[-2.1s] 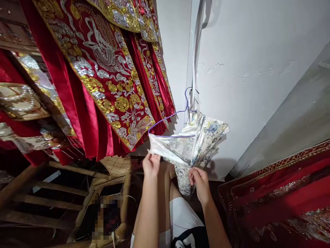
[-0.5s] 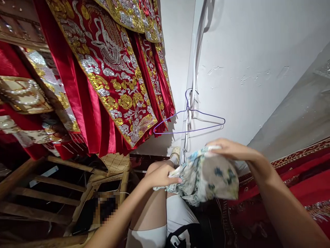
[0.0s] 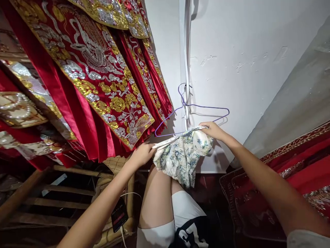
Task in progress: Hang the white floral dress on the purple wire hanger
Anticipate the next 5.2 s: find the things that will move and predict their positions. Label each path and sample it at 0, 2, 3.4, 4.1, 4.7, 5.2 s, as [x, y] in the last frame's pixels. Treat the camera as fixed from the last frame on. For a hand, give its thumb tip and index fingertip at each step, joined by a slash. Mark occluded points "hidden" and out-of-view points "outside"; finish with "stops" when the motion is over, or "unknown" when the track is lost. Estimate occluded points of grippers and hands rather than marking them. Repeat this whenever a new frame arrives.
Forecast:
white floral dress: [182, 155] [187, 146] [183, 139] [180, 145] [178, 147] [190, 142]
purple wire hanger: [190, 116] [187, 110] [194, 108] [190, 115] stops
left hand: [157, 148]/[157, 151] [142, 121]/[153, 121] [172, 144]/[175, 141] [181, 168]/[180, 164] [178, 171]/[173, 164] [192, 170]/[190, 166]
right hand: [199, 129]/[198, 132] [230, 119]/[219, 120] [209, 127]/[217, 105] [192, 159]/[189, 167] [198, 162]/[199, 172] [192, 167]/[196, 176]

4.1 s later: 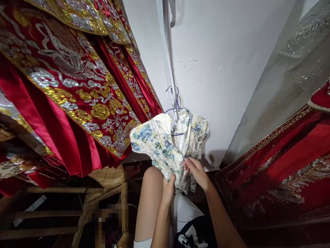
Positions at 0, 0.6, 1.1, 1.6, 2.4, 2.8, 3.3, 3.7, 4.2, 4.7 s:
white floral dress: [173, 148] [170, 151] [182, 144] [179, 149] [178, 149] [186, 158] [182, 154] [189, 151] [193, 156] [208, 197]
left hand: [175, 172]/[174, 167] [172, 174]/[167, 168] [186, 172]/[183, 168] [183, 180]/[184, 182] [188, 175]/[190, 178] [179, 121]/[181, 119] [151, 110]/[153, 113] unknown
right hand: [184, 161]/[183, 169] [190, 164]/[192, 173] [185, 169]/[190, 178] [185, 161]/[193, 171] [184, 116]/[189, 123] [185, 118]/[186, 124] [185, 139]/[186, 145] [186, 165]/[188, 171] [190, 174]/[195, 179] [201, 147]/[193, 158]

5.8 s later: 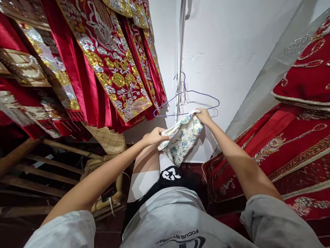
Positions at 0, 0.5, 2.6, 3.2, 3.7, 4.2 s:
white floral dress: [182, 138] [181, 136] [183, 131] [171, 149] [180, 128] [173, 134]
purple wire hanger: [186, 101] [186, 101] [183, 97] hidden hidden [174, 104]
left hand: [171, 139]/[166, 140] [153, 124]/[155, 124] [151, 102]/[151, 105] unknown
right hand: [195, 114]/[193, 115] [202, 115]/[199, 116] [219, 101]/[207, 106] [199, 215]/[168, 158] [187, 177]/[168, 165] [178, 143]/[181, 150]

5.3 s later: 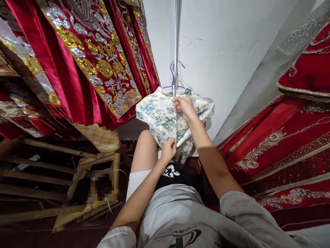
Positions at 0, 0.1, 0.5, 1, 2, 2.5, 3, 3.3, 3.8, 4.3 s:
white floral dress: [174, 123] [174, 123] [176, 125] [172, 124] [179, 148] [167, 135] [171, 132] [167, 133] [169, 133] [168, 136]
left hand: [175, 146]/[174, 148] [176, 147]/[175, 149] [174, 100]/[174, 99] unknown
right hand: [174, 98]/[174, 102] [174, 92]/[174, 96] [173, 99]/[174, 106] [173, 133]/[172, 138] [174, 138]/[175, 137] [181, 112]/[175, 110] [189, 117]/[185, 117] [188, 116]/[184, 117] [186, 120]/[183, 119] [188, 119]/[184, 119]

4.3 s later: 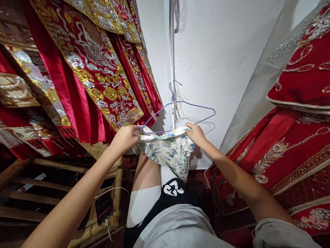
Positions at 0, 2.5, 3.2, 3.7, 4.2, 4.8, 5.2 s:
white floral dress: [169, 150] [151, 178] [179, 134] [176, 140] [173, 139] [178, 138] [178, 138]
purple wire hanger: [177, 115] [147, 149] [188, 103] [175, 113] stops
right hand: [188, 132]/[185, 132] [176, 142]/[171, 128] [200, 120]/[203, 105] [182, 140]/[182, 133] [177, 151]/[181, 160] [178, 144]/[180, 150] [176, 105]/[177, 112]

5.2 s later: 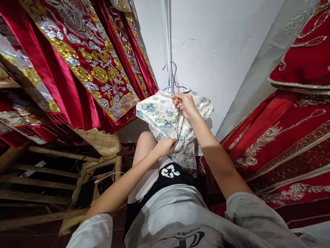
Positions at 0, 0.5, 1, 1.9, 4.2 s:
white floral dress: [175, 125] [176, 126] [176, 125] [177, 141] [180, 131]
left hand: [175, 145]/[175, 148] [163, 84]/[162, 90] [145, 118]/[146, 122] [169, 119]/[177, 124] [143, 104]/[145, 106]
right hand: [173, 90]/[174, 97] [172, 107]/[175, 114] [177, 135]/[178, 141] [174, 125]/[171, 123] [213, 93]/[206, 101]

